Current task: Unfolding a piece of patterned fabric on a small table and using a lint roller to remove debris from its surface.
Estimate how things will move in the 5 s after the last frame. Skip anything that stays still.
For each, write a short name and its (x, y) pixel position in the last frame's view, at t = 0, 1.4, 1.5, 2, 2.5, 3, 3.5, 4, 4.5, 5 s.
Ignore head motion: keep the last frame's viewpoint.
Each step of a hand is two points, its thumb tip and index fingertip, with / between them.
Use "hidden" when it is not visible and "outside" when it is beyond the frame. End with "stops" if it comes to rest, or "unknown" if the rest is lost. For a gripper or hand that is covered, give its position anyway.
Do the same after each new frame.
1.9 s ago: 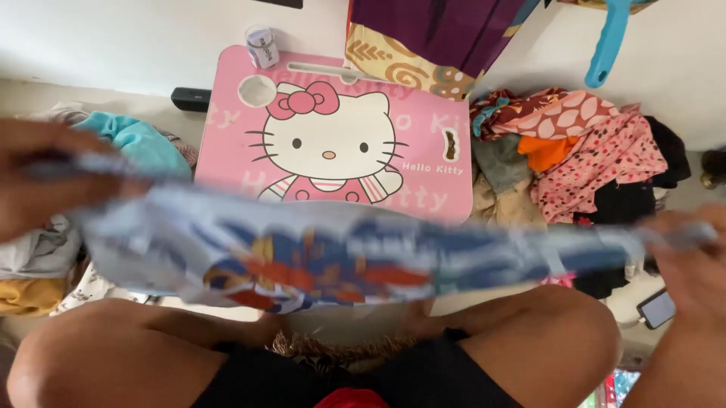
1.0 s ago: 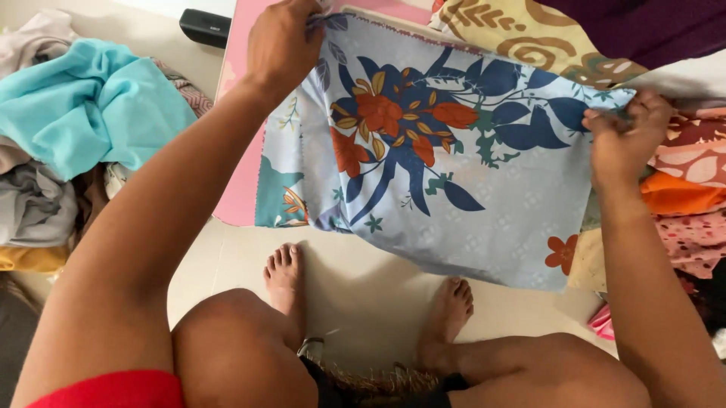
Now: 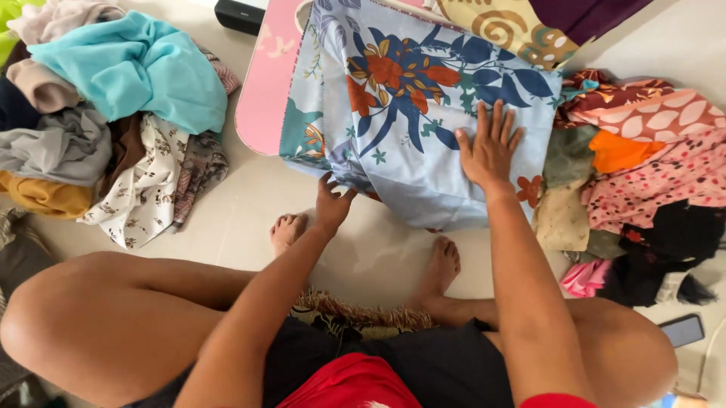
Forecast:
light blue floral fabric: (420, 113) (410, 127) (411, 126) (412, 119) (416, 114) (407, 114) (414, 119) (413, 108) (397, 121) (394, 123)
left hand: (356, 188)/(329, 174) (274, 172)/(281, 204) (265, 176)/(288, 205) (299, 195)/(298, 190) (303, 194)/(306, 190) (265, 213)/(267, 219) (294, 208)/(288, 195) (299, 190)/(307, 193) (249, 207)/(254, 198) (230, 225)/(221, 223)
right hand: (459, 132)/(481, 106) (455, 128)/(479, 107) (453, 128)/(478, 106) (454, 125)/(478, 105) (376, 112)/(392, 78) (375, 112)/(390, 79) (378, 97)/(396, 73) (334, 20)/outside (322, 19)/outside (322, 22)/outside

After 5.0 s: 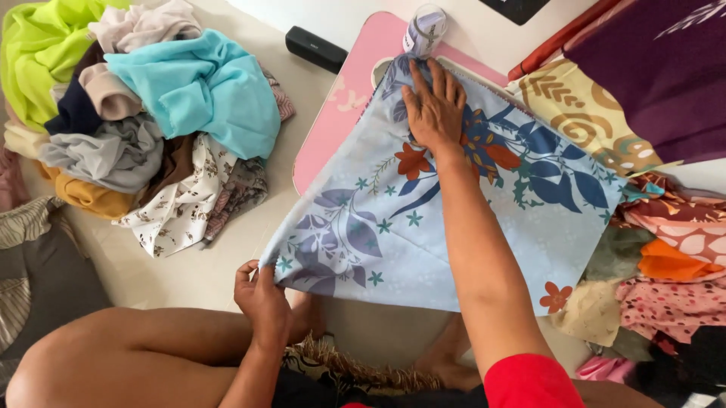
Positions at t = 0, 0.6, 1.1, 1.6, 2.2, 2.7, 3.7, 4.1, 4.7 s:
light blue floral fabric: (454, 198) (462, 185) (458, 188) (470, 184) (467, 214) (465, 217) (485, 294) (462, 252) (502, 197)
left hand: (268, 267)/(259, 263) (326, 246)/(305, 228) (287, 249)/(279, 243) (364, 137)/(360, 124) (420, 133)/(418, 90) (403, 117)/(398, 101) (227, 168)/(238, 170) (320, 88)/(335, 63) (381, 59)/(386, 40)
right hand: (405, 88)/(413, 63) (490, 105)/(517, 82) (538, 221)/(568, 209) (533, 235)/(564, 220) (598, 213)/(632, 211) (614, 219)/(631, 220) unknown

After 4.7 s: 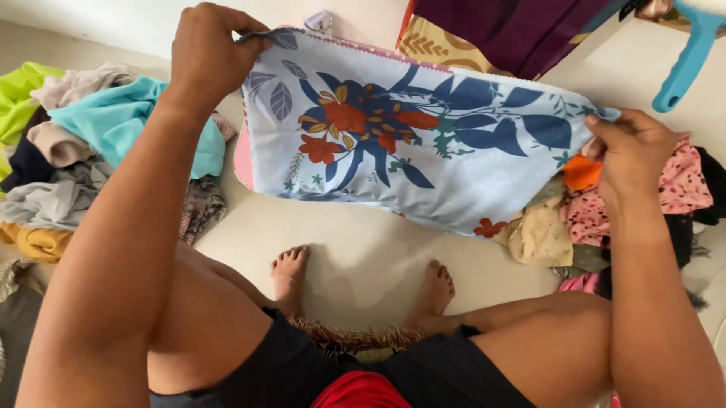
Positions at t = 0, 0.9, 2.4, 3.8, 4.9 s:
light blue floral fabric: (397, 130) (413, 318) (384, 136) (382, 151) (378, 140)
left hand: (260, 40)/(259, 24) (138, 79)/(149, 52) (289, 73)/(295, 64) (274, 159)/(280, 138) (275, 183)/(268, 178)
right hand: (593, 120)/(603, 117) (725, 369)/outside (509, 140)/(517, 137) (499, 196)/(504, 191) (484, 229)/(488, 231)

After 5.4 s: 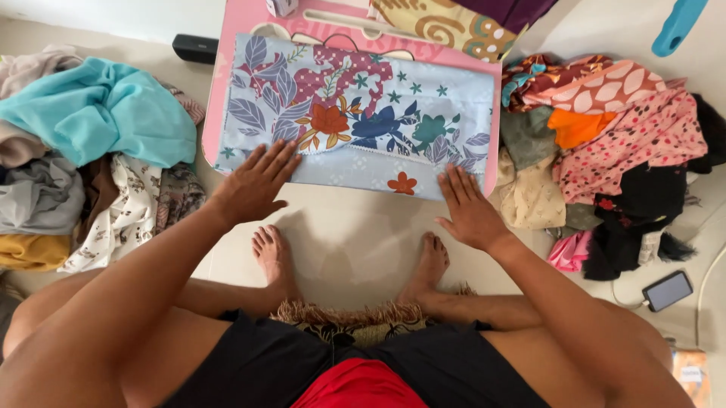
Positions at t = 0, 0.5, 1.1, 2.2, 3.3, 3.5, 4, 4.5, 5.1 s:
light blue floral fabric: (357, 117) (358, 123) (355, 125) (354, 117) (349, 120) (351, 123) (354, 125) (358, 132) (347, 129)
left hand: (283, 203)/(299, 153) (286, 170)/(284, 129) (314, 156)/(325, 136) (258, 141)/(255, 146) (227, 146)/(225, 153) (226, 148)/(223, 152) (226, 174)/(228, 166) (301, 122)/(290, 90) (375, 125)/(367, 90)
right hand: (438, 215)/(444, 174) (476, 174)/(489, 162) (478, 169)/(487, 172) (482, 183)/(484, 172) (475, 183)/(471, 177) (475, 184)/(471, 178) (480, 187)/(475, 181) (441, 147)/(460, 122) (404, 125)/(423, 97)

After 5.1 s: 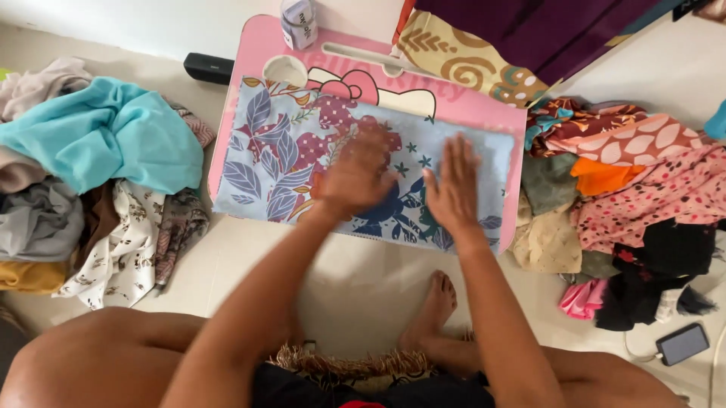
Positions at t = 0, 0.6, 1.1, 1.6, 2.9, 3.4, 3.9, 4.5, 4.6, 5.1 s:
light blue floral fabric: (363, 168) (371, 155) (370, 162) (374, 157) (375, 160) (376, 162) (380, 174) (376, 176) (377, 176) (365, 173)
blue-handled lint roller: (718, 121) (718, 121) (718, 121) (718, 121) (718, 121) (718, 121) (718, 121) outside outside (518, 246)
left hand: (395, 168)/(388, 129) (290, 110)/(253, 73) (397, 140)/(387, 104) (416, 160)/(406, 122) (310, 167)/(286, 130) (332, 181)/(307, 142) (337, 196)/(319, 148) (337, 191)/(312, 149) (336, 188)/(312, 147) (467, 299)/(482, 256)
right hand: (426, 167)/(449, 138) (438, 160)/(463, 132) (453, 150)/(479, 124) (438, 157)/(470, 129) (477, 202)/(511, 180) (504, 228)/(520, 236) (560, 211)/(567, 215) outside outside (522, 279)/(537, 254)

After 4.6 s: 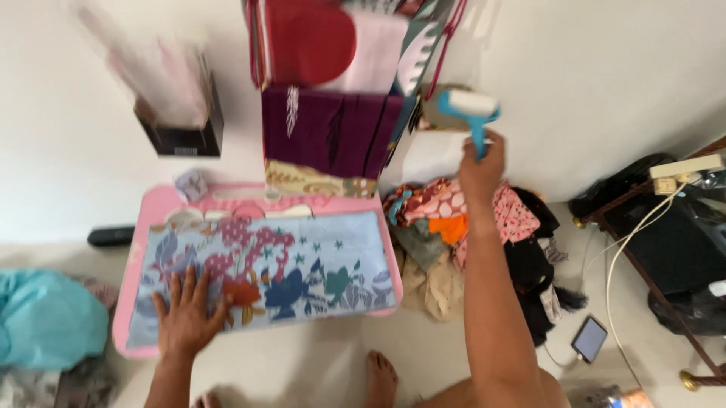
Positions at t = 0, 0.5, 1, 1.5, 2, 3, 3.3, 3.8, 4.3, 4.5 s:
blue-handled lint roller: (472, 117) (374, 279) (352, 222) (318, 283) (304, 250) (260, 294) (246, 225) (241, 262) (263, 239) (211, 238)
left hand: (229, 297)/(201, 272) (370, 345)/(362, 302) (365, 349)/(368, 306) (369, 345)/(370, 325) (378, 328)/(383, 308) (384, 340)/(380, 292) (384, 339)/(381, 290) (368, 321)/(350, 277) (358, 297)/(337, 266) (351, 295)/(335, 265)
right hand: (471, 145)/(481, 133) (382, 300)/(382, 278) (356, 238)/(358, 225) (317, 303)/(321, 285) (303, 264)/(308, 252) (252, 312)/(262, 295) (242, 243)/(250, 230) (236, 278)/(244, 266) (271, 240)/(265, 229) (224, 239)/(218, 229)

